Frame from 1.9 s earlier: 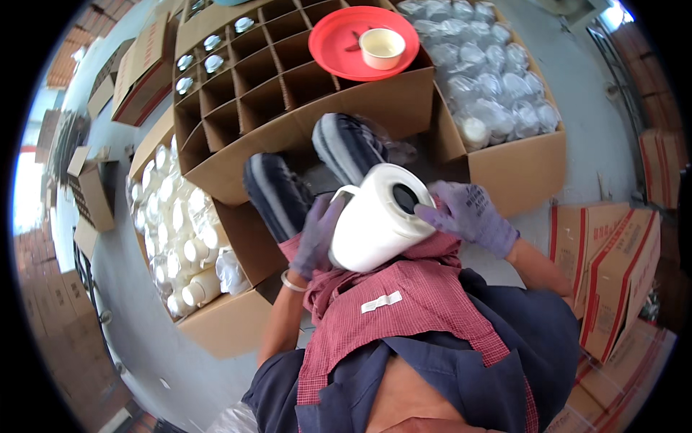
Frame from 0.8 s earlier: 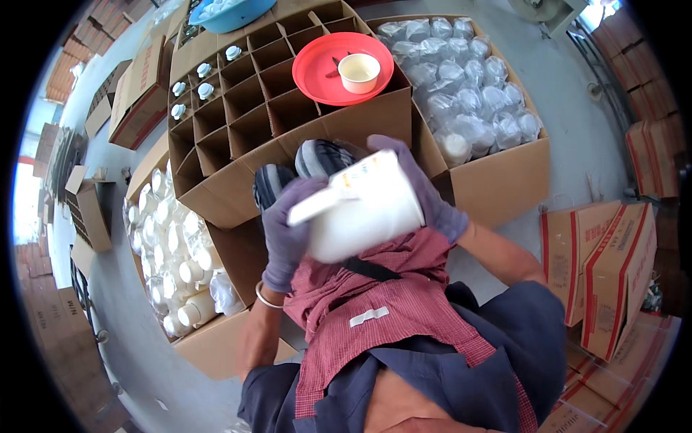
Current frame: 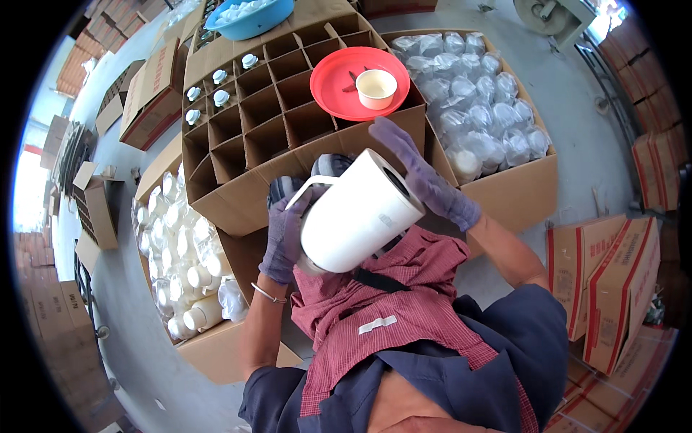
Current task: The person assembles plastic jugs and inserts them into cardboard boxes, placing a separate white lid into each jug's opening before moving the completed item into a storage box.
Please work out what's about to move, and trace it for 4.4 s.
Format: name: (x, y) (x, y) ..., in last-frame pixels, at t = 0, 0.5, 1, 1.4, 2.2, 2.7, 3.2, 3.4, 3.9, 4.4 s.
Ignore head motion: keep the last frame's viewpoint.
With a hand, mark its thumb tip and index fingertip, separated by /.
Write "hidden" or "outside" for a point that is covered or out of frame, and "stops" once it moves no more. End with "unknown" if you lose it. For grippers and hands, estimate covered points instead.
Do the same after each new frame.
cream plastic jug with handle: (357, 214) (276, 191) (252, 141) (263, 133) (239, 184) (287, 230) (297, 229) (289, 219) (338, 238) (347, 256)
cream cup lid: (375, 89) (368, 87) (327, 149) (342, 168) (286, 240) hidden hidden hidden (300, 172) (321, 206)
red two-pronged wrench: (351, 84) (351, 84) (351, 84) (351, 84) (363, 82) (324, 148) (316, 190) (332, 167) (356, 118) (373, 85)
left hand: (311, 196)/(321, 188) (242, 204)/(246, 190) (271, 174)/(273, 154) (307, 177)/(303, 166) (260, 218)/(254, 210) (265, 228)/(265, 220) (247, 220)/(255, 218) (235, 222)/(239, 215) (324, 228)/(327, 201) (252, 244)/(236, 222)
right hand: (393, 177)/(379, 130) (353, 112)/(364, 74) (346, 170)/(318, 119) (347, 144)/(317, 162) (365, 98)/(366, 89) (324, 153)/(321, 147) (319, 206)/(317, 195) (322, 179)/(326, 186) (357, 86)/(359, 78) (509, 155)/(523, 156)

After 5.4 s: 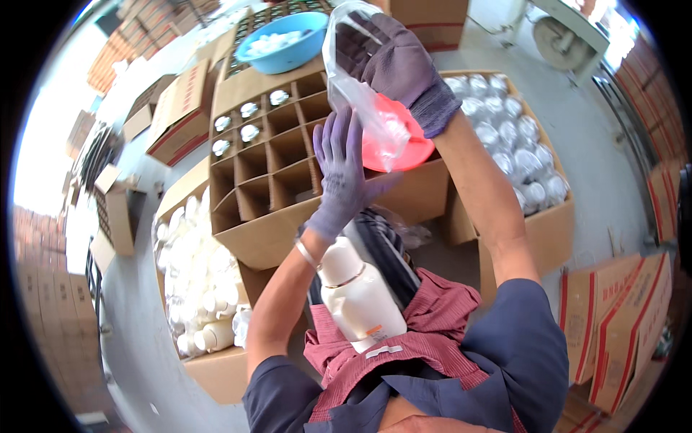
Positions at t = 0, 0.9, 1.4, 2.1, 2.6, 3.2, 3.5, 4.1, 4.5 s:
cream plastic jug with handle: (362, 306) (362, 306) (361, 314) (404, 255) (386, 258) (393, 246) (452, 219) (484, 203) (483, 207)
cream cup lid: (338, 261) (338, 261) (329, 268) (340, 193) (325, 206) (331, 205) (398, 189) (483, 208) (485, 212)
clear plastic bag: (365, 103) (358, 274) (346, 299) (375, 247) (363, 251) (372, 239) (435, 214) (484, 195) (481, 199)
lavender-white plastic jug with handle: hidden hidden hidden (512, 208) (512, 208) (508, 210) (518, 199) (590, 213) (383, 197)
lavender-white cup lid: hidden hidden (539, 193) (543, 187) (483, 191) (515, 192) (538, 191) (593, 268) (532, 272)
left hand: (393, 175)/(361, 119) (347, 360)/(348, 342) (306, 320)/(304, 332) (335, 284)/(348, 274) (332, 293)/(342, 287) (354, 283)/(356, 280) (417, 252)/(426, 251) (497, 227)/(497, 216) (333, 175)/(350, 160)
right hand: (387, 17)/(361, 20) (415, 323)/(412, 317) (487, 261)/(486, 253) (532, 194)/(556, 181) (494, 184)/(488, 181) (528, 187)/(514, 185) (528, 197)/(542, 182) (582, 284)/(608, 257) (533, 315)/(523, 217)

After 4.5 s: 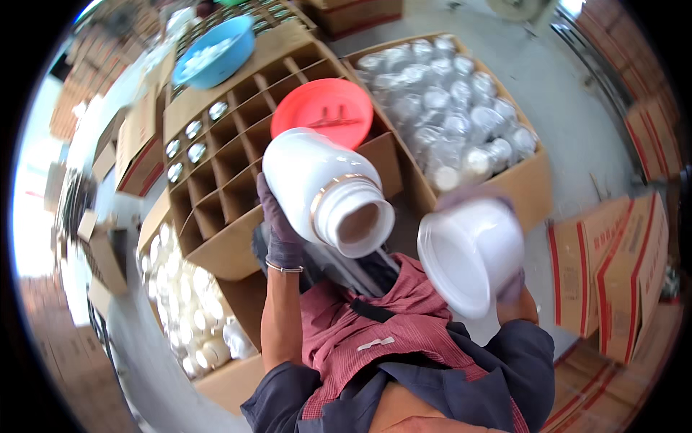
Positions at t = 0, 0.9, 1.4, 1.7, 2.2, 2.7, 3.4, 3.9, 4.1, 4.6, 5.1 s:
lavender-white plastic jug with handle: (322, 189) (317, 288) (316, 288) (316, 288) (316, 288) (319, 298) (320, 284) (320, 284) (320, 284) (288, 317) (281, 312)
lavender-white cup lid: (470, 254) (324, 132) stops
round white jug base with black center plug: hidden (293, 259) (297, 259) (292, 259) (223, 218) (254, 157) stops
silver glass flask liner with white stopper: (217, 111) (217, 111) (217, 111) (217, 111) (217, 111) (217, 111) (195, 104) (219, 202) (252, 257) (266, 281) (281, 303)
left hand: (267, 180)/(283, 161) (261, 266)/(276, 254) (250, 277)/(259, 258) (255, 286)/(252, 257) (247, 238)/(253, 213) (323, 261)/(323, 226) (257, 225)/(250, 197) (220, 229)/(178, 195) (258, 272)/(222, 233) (302, 337)/(277, 312) (312, 319)/(303, 298)
right hand: (484, 300)/(456, 189) (331, 256)/(322, 249) (338, 243)/(330, 220) (335, 235)/(330, 210) (262, 222)/(242, 194) (253, 158)/(252, 136) (208, 91)/(204, 76) (285, 186)/(277, 179) (329, 241)/(318, 222) (307, 340)/(253, 285) (280, 349)/(212, 300)

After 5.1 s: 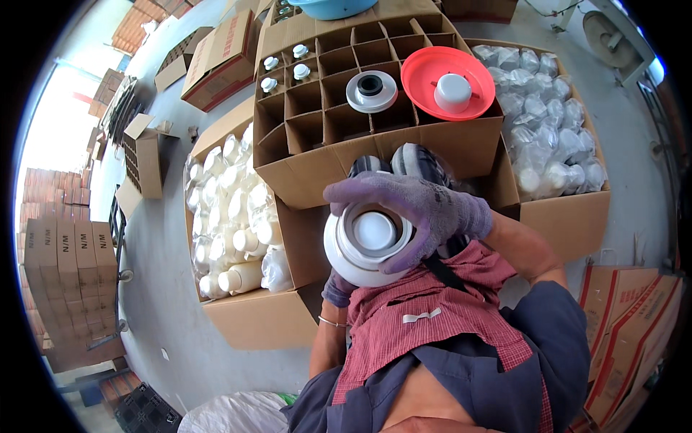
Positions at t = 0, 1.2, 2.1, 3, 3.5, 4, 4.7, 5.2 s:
lavender-white plastic jug with handle: (364, 242) (359, 214) (374, 243) (377, 212) (407, 238) stops
round white jug base with black center plug: (371, 91) (371, 91) (371, 91) (371, 91) (342, 112) (387, 184) (401, 208) (378, 137)
silver glass flask liner with white stopper: (373, 232) (362, 188) (380, 225) (375, 197) (401, 215) stops
left hand: (377, 265)/(375, 240) (383, 249)/(381, 232) (369, 252)/(367, 242) (388, 236)/(382, 201) (315, 128)/(337, 121) (393, 217)/(400, 178) (408, 235)/(407, 196) (382, 174)/(379, 138)
right hand: (383, 271)/(333, 191) (354, 225)/(367, 120) (394, 272)/(378, 158) (405, 138)/(397, 122) (362, 118)/(344, 96) (417, 152)/(409, 148) (391, 180)/(379, 178) (393, 148)/(379, 130)

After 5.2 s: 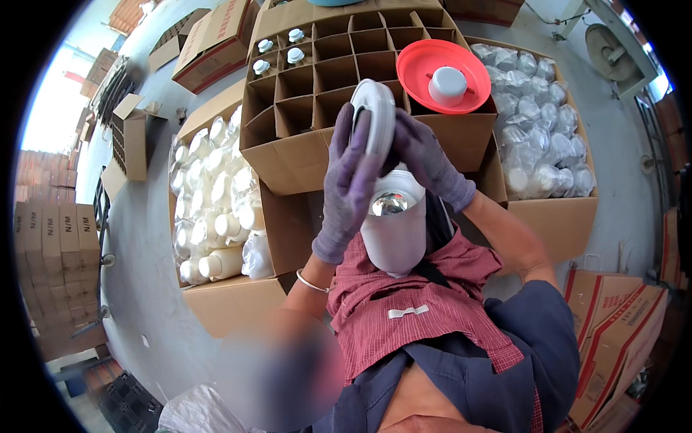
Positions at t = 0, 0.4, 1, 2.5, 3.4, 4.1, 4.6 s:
lavender-white plastic jug with handle: (394, 229) (394, 229) (394, 229) (419, 228) (424, 196) (403, 188) (358, 158)
round white jug base with black center plug: (373, 121) (358, 135) (378, 172) (469, 223) (476, 197) (455, 171) (381, 112)
left hand: (374, 159)/(373, 122) (318, 134)/(360, 123) (378, 205)/(380, 162) (393, 220)/(397, 212) (404, 198)/(413, 188) (366, 166)/(371, 161) (310, 153)/(318, 146)
right hand: (388, 133)/(373, 115) (386, 146)/(374, 110) (415, 135)/(409, 147) (463, 200)/(444, 186) (466, 159)/(444, 151) (457, 166)/(443, 125) (418, 130)/(405, 84)

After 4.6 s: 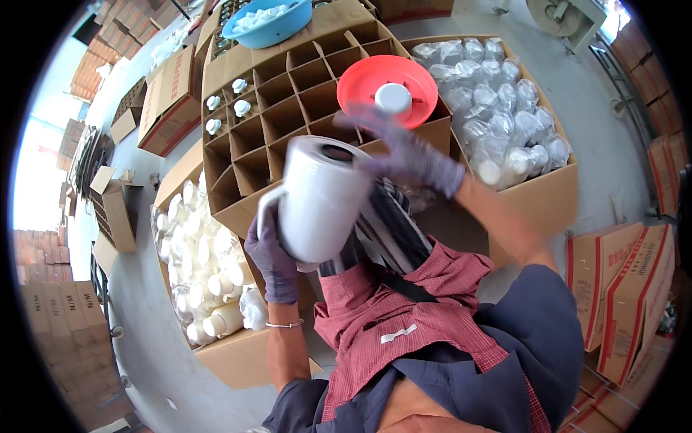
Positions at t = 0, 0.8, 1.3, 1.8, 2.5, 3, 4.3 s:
red two-pronged wrench: (416, 97) (416, 97) (388, 95) (357, 214) (383, 194) (377, 217) (387, 105)
lavender-white plastic jug with handle: (321, 200) (286, 124) (316, 237) (313, 243) (312, 228) (317, 227) (373, 272)
lavender-white cup lid: (393, 102) (351, 196) hidden hidden hidden hidden (340, 222)
round white jug base with black center plug: (330, 153) (240, 69) (331, 215) (334, 227) (359, 210) (352, 211) hidden
left hand: (272, 210)/(279, 200) (280, 185)/(286, 163) (268, 230)/(277, 224) (284, 216)/(297, 220) (271, 222)/(270, 217) (267, 215)/(271, 206) (299, 255)/(277, 237)
right hand: (369, 164)/(347, 118) (371, 172)/(343, 197) (390, 101)/(390, 91) (363, 216)/(350, 217) (371, 195)/(370, 205) (372, 222)/(365, 215) (548, 162)/(553, 166)

